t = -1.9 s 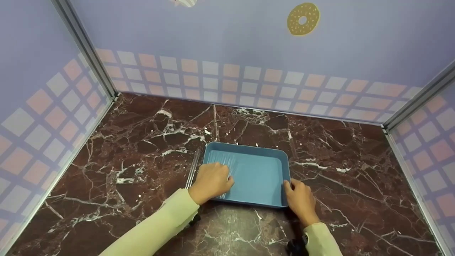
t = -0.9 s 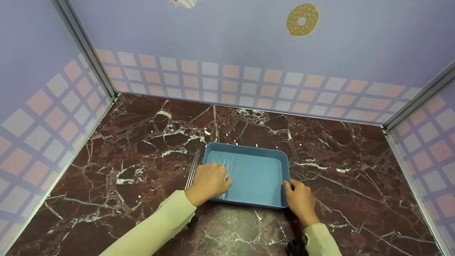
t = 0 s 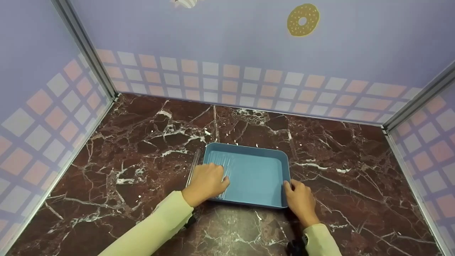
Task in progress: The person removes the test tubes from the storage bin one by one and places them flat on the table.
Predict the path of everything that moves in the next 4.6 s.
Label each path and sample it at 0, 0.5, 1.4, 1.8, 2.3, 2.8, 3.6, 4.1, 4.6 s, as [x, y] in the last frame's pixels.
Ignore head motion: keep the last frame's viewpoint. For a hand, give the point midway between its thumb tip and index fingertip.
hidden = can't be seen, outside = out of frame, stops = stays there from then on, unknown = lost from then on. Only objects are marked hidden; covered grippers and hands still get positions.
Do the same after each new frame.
clear test tube: [225, 174] [224, 174] [221, 174] [221, 173] [219, 173] [218, 172] [215, 171] [211, 170] [207, 170]
left hand: [219, 176] [217, 176] [216, 175] [216, 175] [215, 174] [214, 174] [210, 173] [207, 172] [204, 171]

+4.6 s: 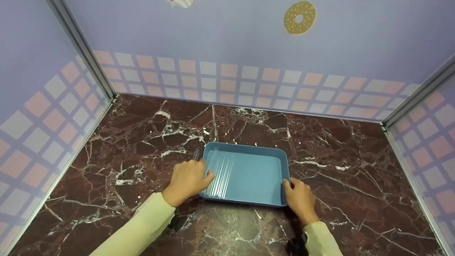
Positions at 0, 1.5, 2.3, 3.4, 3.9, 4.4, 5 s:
clear test tube: [206, 169] [196, 170] [191, 170] stops
left hand: [202, 170] [192, 170] [185, 169] stops

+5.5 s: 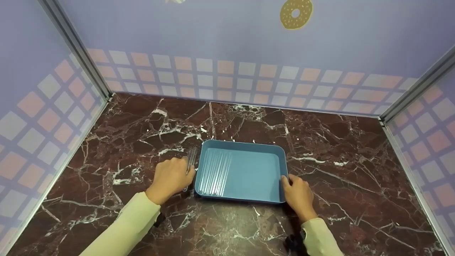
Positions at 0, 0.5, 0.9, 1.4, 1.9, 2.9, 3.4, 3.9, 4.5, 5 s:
left hand: [185, 167] [190, 166] [194, 167] [198, 168] [201, 168] [205, 171] [208, 172] [211, 174] [214, 174] [215, 175]

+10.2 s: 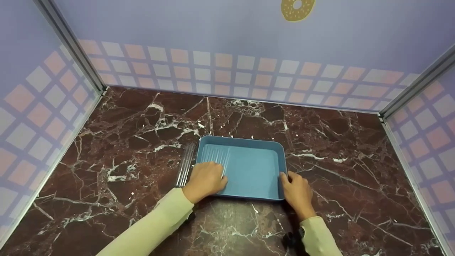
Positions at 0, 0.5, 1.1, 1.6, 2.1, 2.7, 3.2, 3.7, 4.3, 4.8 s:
clear test tube: [225, 169] [222, 168] [220, 167] [216, 166] [212, 165] [210, 164] [207, 163] [204, 163] [200, 162] [198, 161]
left hand: [217, 174] [215, 172] [212, 172] [209, 171] [206, 171] [203, 171] [200, 170] [198, 169] [194, 168] [192, 167]

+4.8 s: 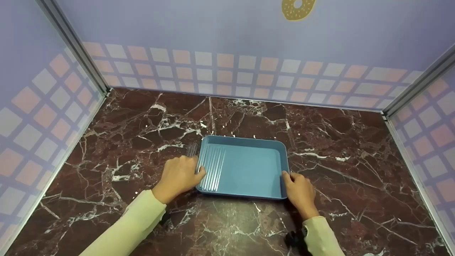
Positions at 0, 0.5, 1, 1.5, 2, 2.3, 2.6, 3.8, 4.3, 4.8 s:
clear test tube: [200, 160] [196, 160] [193, 160] [190, 161] [188, 162] [187, 161] [185, 161] stops
left hand: [194, 166] [190, 166] [188, 167] [185, 166] [183, 167] [182, 167] [179, 167] stops

